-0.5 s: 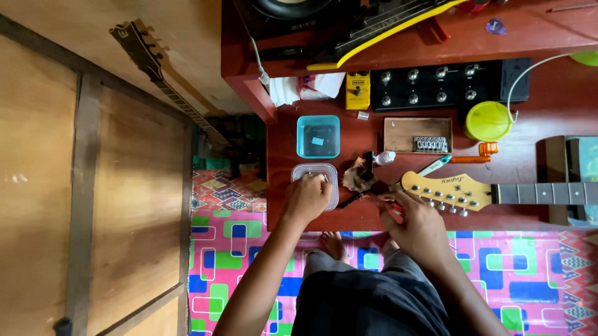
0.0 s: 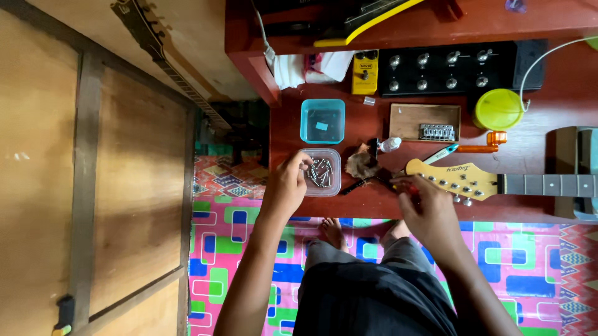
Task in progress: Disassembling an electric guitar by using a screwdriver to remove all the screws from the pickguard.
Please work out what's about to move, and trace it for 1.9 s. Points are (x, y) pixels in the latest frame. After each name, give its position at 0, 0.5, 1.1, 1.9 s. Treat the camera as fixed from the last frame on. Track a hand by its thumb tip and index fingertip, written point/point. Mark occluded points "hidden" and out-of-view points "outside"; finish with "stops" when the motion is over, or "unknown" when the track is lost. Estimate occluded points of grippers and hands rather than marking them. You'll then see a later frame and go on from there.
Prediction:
red-handled screwdriver: (407, 189) (559, 216) outside outside
left hand: (297, 174)/(309, 164) (516, 243)/(522, 230) outside outside
right hand: (399, 198)/(394, 185) (577, 197)/(544, 212) outside outside

